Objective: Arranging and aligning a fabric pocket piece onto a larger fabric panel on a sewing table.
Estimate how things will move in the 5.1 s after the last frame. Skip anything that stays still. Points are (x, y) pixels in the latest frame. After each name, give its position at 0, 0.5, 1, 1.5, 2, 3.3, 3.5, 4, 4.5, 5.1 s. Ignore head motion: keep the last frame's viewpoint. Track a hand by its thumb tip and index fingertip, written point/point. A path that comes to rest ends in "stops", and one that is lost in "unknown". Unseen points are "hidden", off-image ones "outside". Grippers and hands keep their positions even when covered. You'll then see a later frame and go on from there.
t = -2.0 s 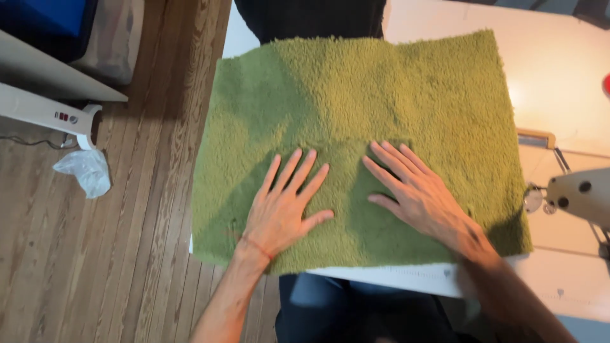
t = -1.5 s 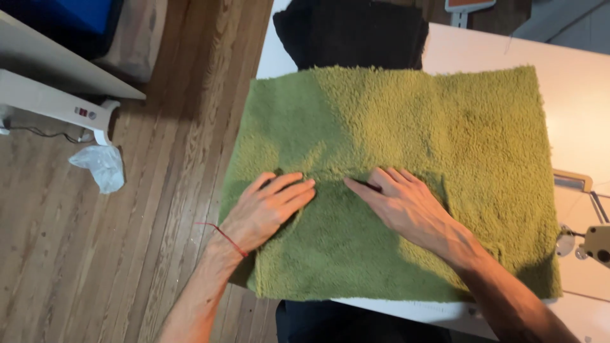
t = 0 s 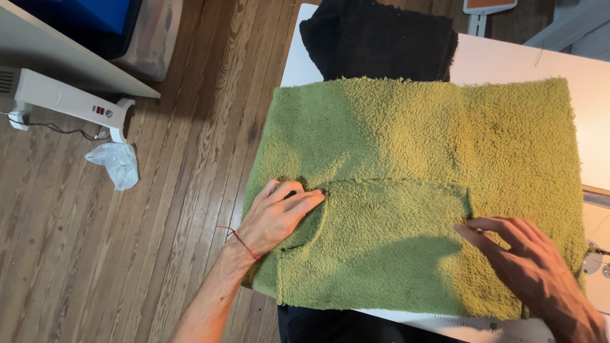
green fleece pocket piece: (397, 248) (397, 248) (397, 248) (397, 248) (397, 248) (397, 248) (397, 248) (383, 243) (389, 245) (389, 260)
large green fleece panel: (417, 191) (417, 191) (417, 191) (417, 191) (417, 191) (417, 191) (417, 191) (410, 203) (418, 217) (443, 267)
left hand: (305, 211)/(320, 195) (307, 212)/(324, 194) (304, 246)/(321, 227) (301, 300)/(316, 282) (318, 268)/(308, 221) (274, 154)/(268, 129) (208, 223)/(220, 209) (227, 262)/(224, 255) (233, 264)/(225, 247) (260, 271)/(247, 268)
right hand: (481, 254)/(455, 224) (484, 278)/(462, 254) (516, 268)/(493, 239) (506, 307)/(482, 280) (485, 278)/(503, 234) (517, 214)/(530, 187) (554, 295)/(568, 292) (559, 303)/(585, 307) (569, 292)/(576, 283) (521, 298)/(535, 303)

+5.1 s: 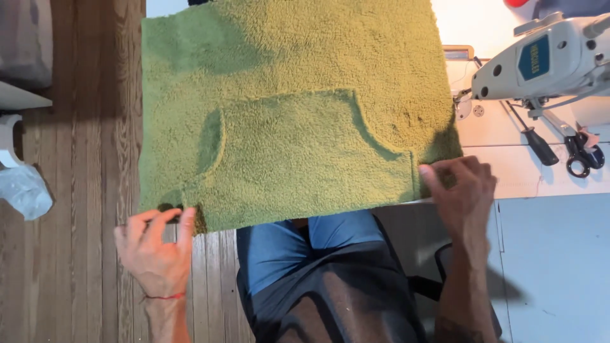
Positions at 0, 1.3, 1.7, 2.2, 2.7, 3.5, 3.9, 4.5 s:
green fleece pocket piece: (295, 157) (300, 159) (302, 157) (302, 157) (302, 157) (306, 165) (302, 159) (310, 149)
left hand: (187, 212)/(172, 212) (207, 208)/(185, 201) (306, 188)/(289, 139) (253, 124)/(231, 104) (250, 135)/(230, 124) (228, 178)/(217, 176) (223, 176)/(213, 176) (249, 121)/(234, 106)
right hand: (425, 172)/(437, 173) (418, 173)/(436, 165) (333, 179)/(343, 132) (358, 114)/(372, 82) (365, 117)/(381, 99) (394, 154)/(405, 145) (389, 149)/(400, 141) (360, 100)/(366, 85)

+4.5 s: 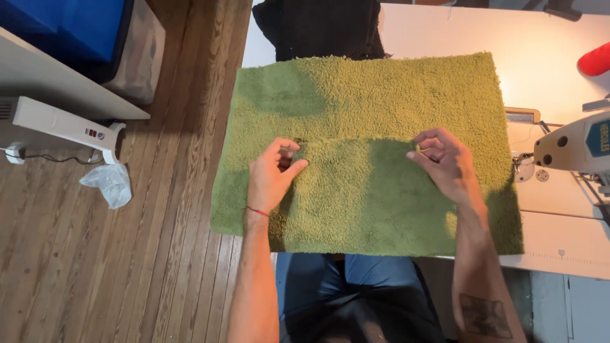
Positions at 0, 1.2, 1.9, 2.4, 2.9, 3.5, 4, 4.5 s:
green fleece pocket piece: (358, 198) (353, 207) (357, 209) (355, 211) (355, 207) stops
left hand: (304, 162)/(293, 147) (288, 206)/(275, 180) (268, 220)/(257, 213) (266, 223)/(255, 211) (286, 204)/(277, 182) (351, 199)/(341, 156) (352, 200)/(336, 150) (316, 220)/(296, 174)
right hand: (411, 153)/(419, 139) (424, 201)/(435, 196) (461, 211)/(465, 206) (457, 214)/(469, 206) (431, 200)/(443, 180) (385, 187)/(398, 148) (375, 195)/(391, 148) (411, 216)/(427, 170)

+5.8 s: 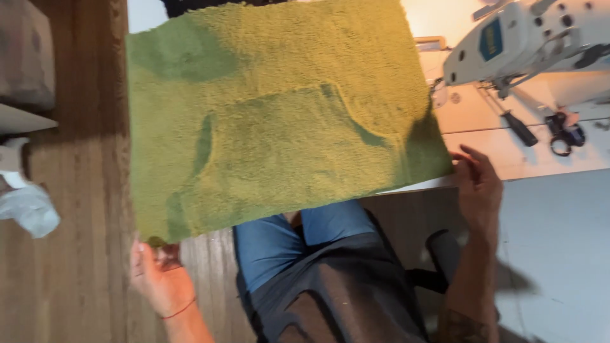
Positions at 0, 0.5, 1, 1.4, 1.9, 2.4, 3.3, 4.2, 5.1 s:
green fleece pocket piece: (284, 152) (284, 152) (284, 152) (284, 152) (295, 162) (296, 153) (280, 55) (273, 55) (269, 50)
left hand: (144, 250)/(148, 240) (181, 239)/(181, 220) (155, 241)/(138, 228) (168, 240)/(152, 227) (198, 236)/(214, 203) (186, 207)/(200, 181) (147, 18)/(151, 7) (164, 14)/outside (229, 110)/(232, 98)
right hand: (461, 163)/(463, 148) (449, 157)/(435, 152) (489, 154)/(466, 148) (465, 158)/(463, 151) (421, 173)/(392, 156) (410, 148)/(398, 133) outside/(381, 2) (362, 3)/(369, 5) (338, 96)/(335, 84)

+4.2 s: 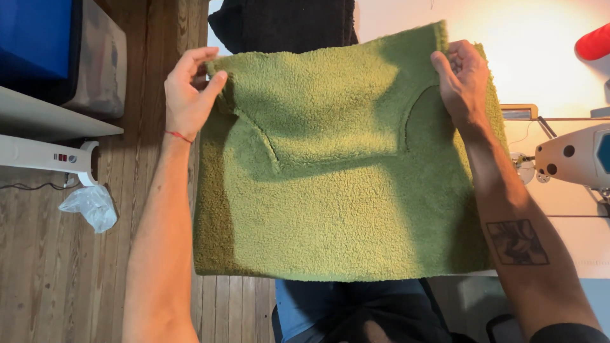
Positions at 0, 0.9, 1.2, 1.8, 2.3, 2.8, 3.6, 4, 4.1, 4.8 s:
left hand: (224, 74)/(216, 54) (280, 175)/(285, 164) (279, 168)/(279, 160) (273, 180)/(278, 163) (311, 192)/(318, 159) (346, 240)/(345, 166) (347, 230)/(340, 168) (349, 226)/(337, 156) (347, 224)/(332, 156) (205, 239)/(178, 216)
right hand: (439, 56)/(446, 59) (399, 164)/(397, 149) (403, 157)/(402, 148) (407, 165)/(397, 148) (385, 173)/(380, 140) (351, 218)/(352, 153) (355, 221)/(355, 161) (351, 223)/(356, 157) (352, 221)/(358, 157) (483, 242)/(494, 214)

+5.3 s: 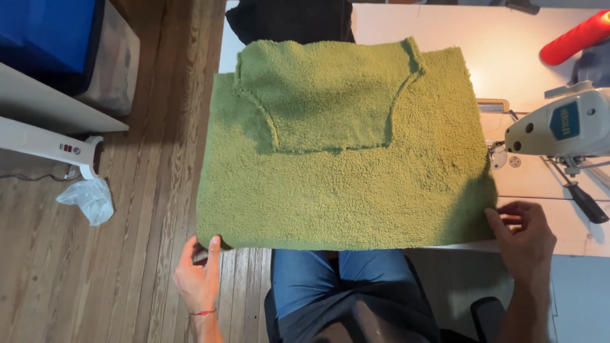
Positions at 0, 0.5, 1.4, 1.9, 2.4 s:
large green fleece panel: (345, 152) (350, 150) (333, 158) (345, 156) (345, 156)
left hand: (214, 240)/(200, 234) (181, 159)/(201, 144) (175, 174)/(176, 150) (232, 176)/(223, 149) (352, 224)/(358, 184)
right hand: (490, 210)/(506, 210) (472, 165)/(478, 138) (486, 178)/(484, 152) (467, 203)/(481, 173) (409, 218)/(430, 182)

